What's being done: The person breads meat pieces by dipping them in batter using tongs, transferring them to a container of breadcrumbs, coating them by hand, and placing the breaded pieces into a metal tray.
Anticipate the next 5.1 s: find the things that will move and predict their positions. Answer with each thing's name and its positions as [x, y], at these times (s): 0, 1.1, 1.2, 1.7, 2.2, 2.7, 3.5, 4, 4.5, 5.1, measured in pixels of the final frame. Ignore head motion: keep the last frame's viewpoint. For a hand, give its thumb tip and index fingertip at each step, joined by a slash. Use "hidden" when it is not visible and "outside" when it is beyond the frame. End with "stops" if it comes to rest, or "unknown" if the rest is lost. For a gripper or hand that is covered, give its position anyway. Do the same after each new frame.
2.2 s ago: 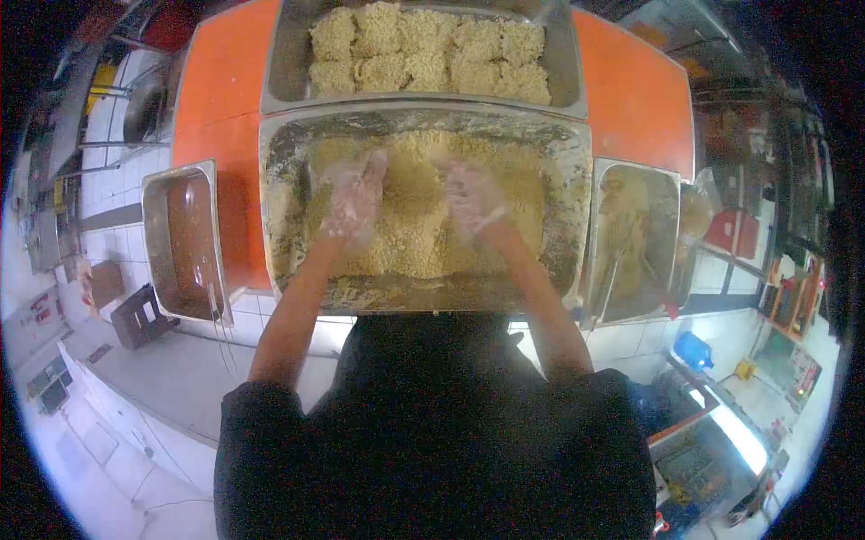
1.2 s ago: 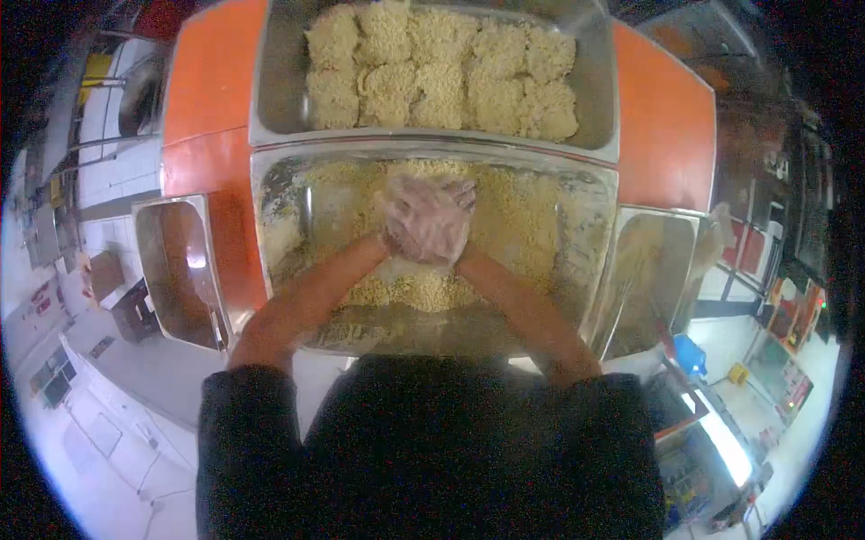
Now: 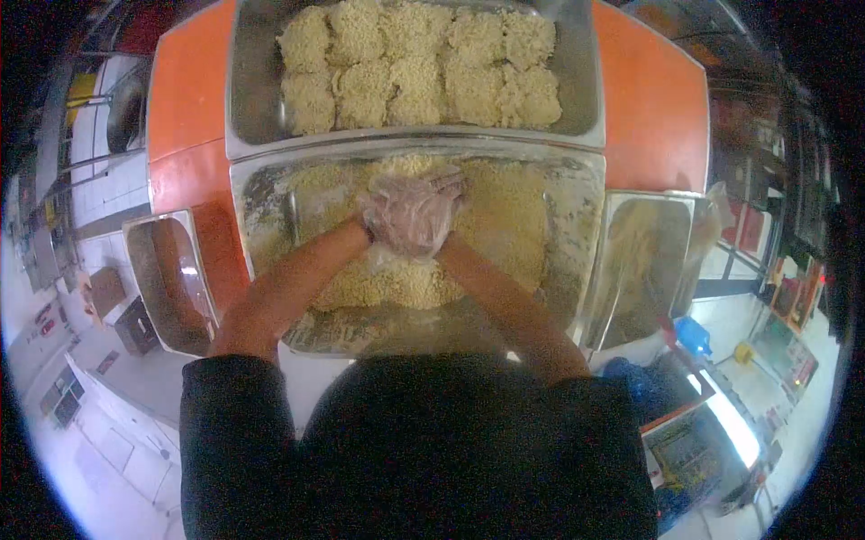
crumb-coated meat piece: hidden [412, 180] [408, 190] [408, 232] hidden hidden hidden hidden [413, 201] hidden
left hand: [431, 205]/[441, 186] [356, 235]/[363, 199] [357, 247]/[366, 208] [383, 299]/[383, 277] [383, 260]/[363, 227] [381, 198]/[374, 173] [418, 243]/[433, 205] [445, 222]/[461, 187] [410, 244]/[413, 218] [371, 243]/[369, 225]
right hand: [374, 219]/[375, 196] [445, 237]/[449, 193] [453, 244]/[459, 224] [430, 288]/[427, 274] [430, 240]/[429, 213] [450, 186]/[454, 164] [377, 237]/[375, 216] [453, 240]/[452, 221] [449, 251]/[449, 230] [429, 250]/[425, 224]

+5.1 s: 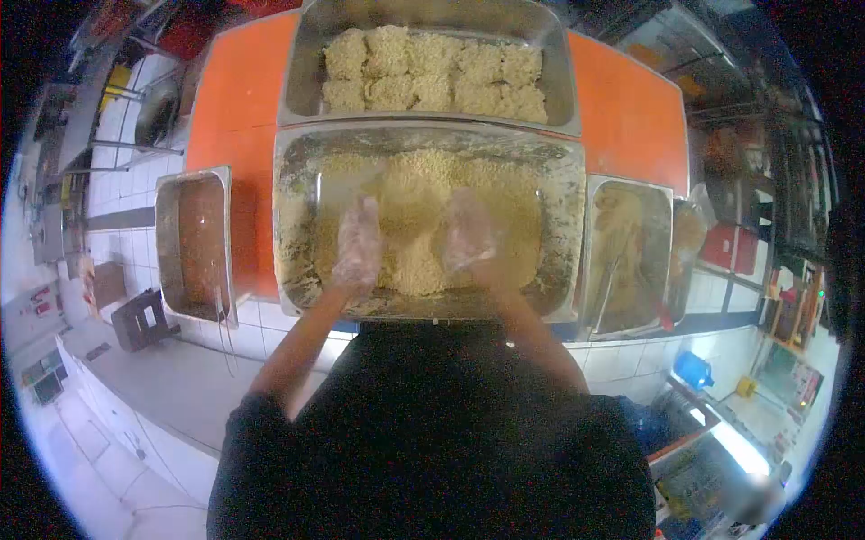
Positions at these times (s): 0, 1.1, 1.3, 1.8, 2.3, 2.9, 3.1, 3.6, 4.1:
crumb-coated meat piece: hidden hidden hidden [401, 170] [409, 198] [410, 197] [410, 196] [449, 219] [455, 210]
left hand: [386, 210]/[385, 200] [368, 211]/[368, 194] [369, 214]/[370, 194] [363, 194]/[368, 167] [384, 265]/[389, 253] [372, 194]/[367, 175] [382, 214]/[391, 203] [403, 201]/[404, 166] [398, 243]/[408, 213]
right hand: [436, 221]/[433, 200] [436, 189]/[448, 176] [427, 203]/[434, 194] [413, 193]/[417, 181] [425, 263]/[424, 249] [429, 191]/[442, 179] [419, 220]/[431, 213] [470, 228]/[484, 223] [479, 206]/[488, 189]

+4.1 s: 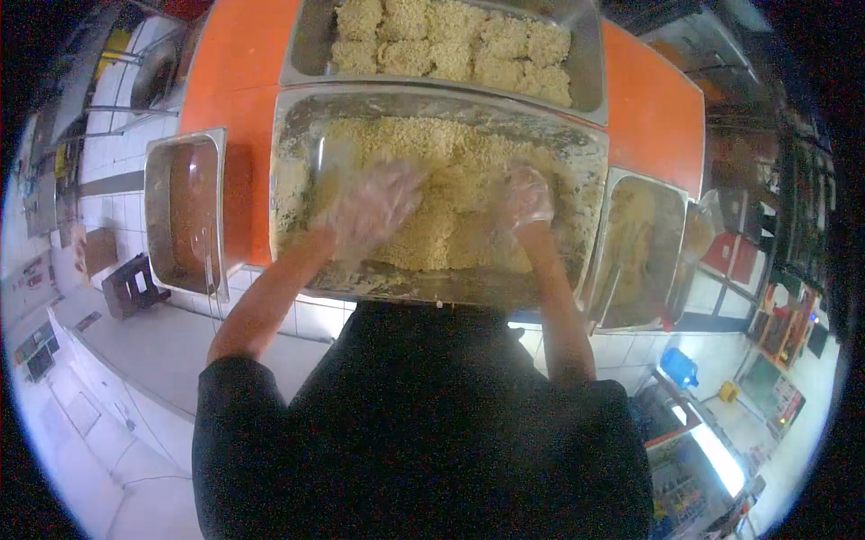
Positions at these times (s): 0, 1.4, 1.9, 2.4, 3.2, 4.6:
crumb-coated meat piece: [466, 186] [460, 190] hidden hidden [466, 185] [435, 188]
left hand: [406, 219]/[419, 188] [406, 247]/[402, 233] [431, 204]/[430, 178] [478, 203]/[486, 190] [423, 192]/[421, 172] [356, 221]/[375, 204]
right hand: [493, 185]/[503, 168] [433, 248]/[437, 243] [526, 213]/[519, 192] [452, 187]/[456, 159] [509, 188]/[520, 165] [441, 225]/[454, 198]

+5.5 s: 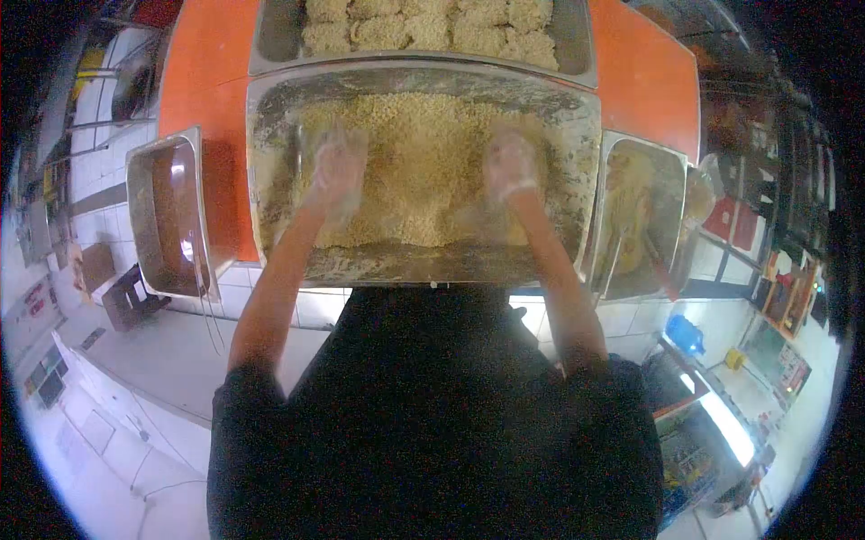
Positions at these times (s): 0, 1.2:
left hand: [327, 134]/[357, 129] [458, 169]/[467, 147]
right hand: [484, 160]/[487, 138] [397, 156]/[389, 126]

